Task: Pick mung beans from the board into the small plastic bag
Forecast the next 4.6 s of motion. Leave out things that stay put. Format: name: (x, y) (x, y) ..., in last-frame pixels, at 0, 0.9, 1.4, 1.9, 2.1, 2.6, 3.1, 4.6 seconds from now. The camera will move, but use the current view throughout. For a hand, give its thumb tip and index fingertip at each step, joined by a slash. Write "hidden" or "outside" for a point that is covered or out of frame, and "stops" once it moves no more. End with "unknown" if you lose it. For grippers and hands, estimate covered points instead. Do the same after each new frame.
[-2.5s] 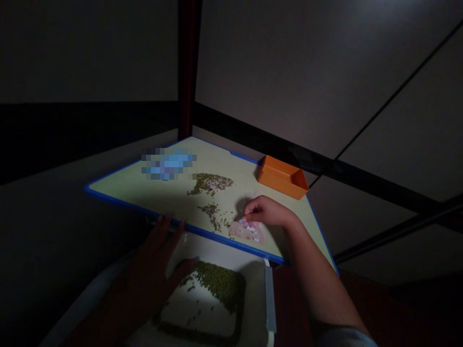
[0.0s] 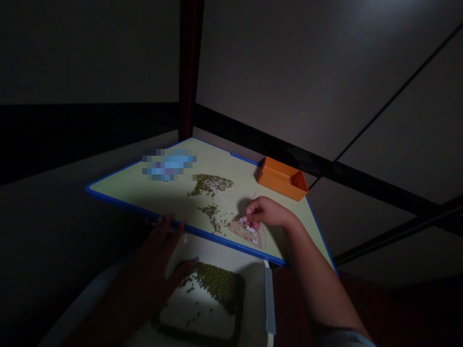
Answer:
right hand: (243, 222)/(249, 226) (241, 219)/(248, 222) (242, 219)/(249, 224) (238, 221)/(245, 224) (238, 222)/(245, 225) (237, 225)/(245, 228) (238, 221)/(246, 225) (232, 223)/(243, 226)

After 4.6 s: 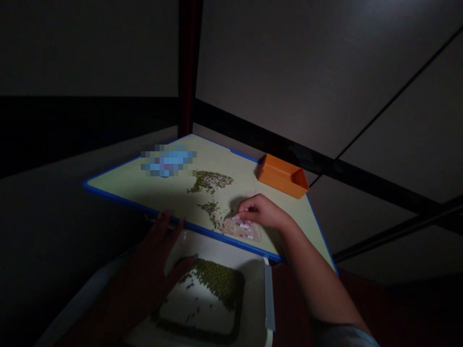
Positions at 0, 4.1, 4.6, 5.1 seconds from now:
pink translucent plastic protractor: (242, 227) (243, 227) (257, 220) (253, 231)
right hand: (231, 221)/(243, 223) (238, 217)/(246, 221) (253, 212)/(258, 216) (248, 222)/(253, 225)

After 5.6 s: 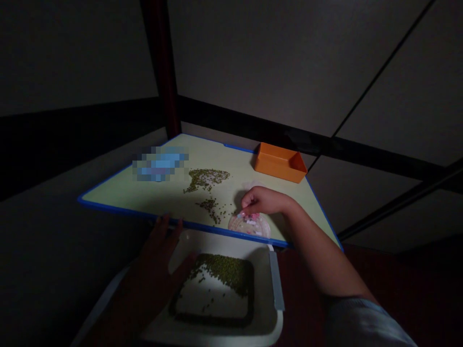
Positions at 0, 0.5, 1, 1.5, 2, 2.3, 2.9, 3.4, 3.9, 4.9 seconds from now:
pink translucent plastic protractor: (250, 225) (255, 211) (248, 213) (244, 214) (251, 222) (247, 221) (250, 211) (247, 216) (243, 215) (251, 208)
right hand: (241, 217)/(249, 219) (249, 205)/(256, 208) (241, 204)/(249, 209) (237, 204)/(244, 208) (244, 215)/(251, 217) (240, 214)/(248, 216) (244, 203)/(252, 207) (239, 208)/(248, 211) (237, 205)/(245, 209) (249, 197)/(254, 203)

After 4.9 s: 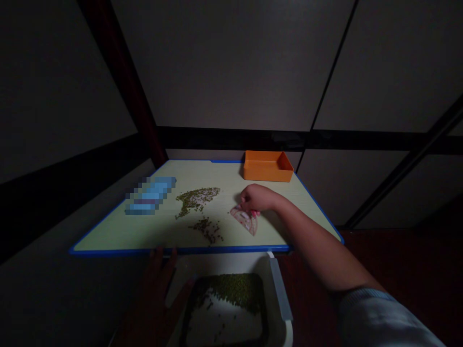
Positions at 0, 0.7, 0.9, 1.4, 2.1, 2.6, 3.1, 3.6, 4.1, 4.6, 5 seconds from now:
pink translucent plastic protractor: (245, 219) (237, 223) (241, 221) (249, 210) (232, 206) (227, 215) (234, 219) (229, 213) (221, 201) (233, 189) (219, 231)
right hand: (241, 208)/(247, 213) (232, 212)/(241, 216) (238, 211)/(245, 216) (248, 202)/(252, 207) (228, 197)/(235, 198) (218, 209)/(223, 210) (224, 212)/(230, 216) (224, 205)/(227, 203) (229, 191)/(228, 193) (237, 187)/(241, 183) (216, 226)/(229, 222)

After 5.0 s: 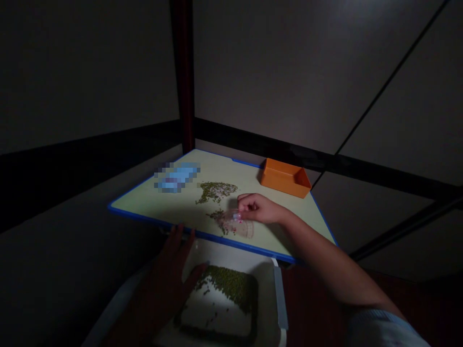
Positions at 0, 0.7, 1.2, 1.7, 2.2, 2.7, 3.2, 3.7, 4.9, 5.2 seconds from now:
pink translucent plastic protractor: (236, 224) (221, 229) (225, 228) (233, 225) (238, 218) (237, 207) (224, 209) (224, 214) (222, 222) (224, 224)
right hand: (235, 219)/(246, 218) (223, 225)/(235, 223) (226, 221)/(238, 220) (235, 219)/(243, 220) (239, 212)/(246, 214) (238, 201)/(242, 206) (224, 203)/(229, 207) (223, 205)/(230, 209) (217, 218)/(231, 220) (222, 221)/(233, 221)

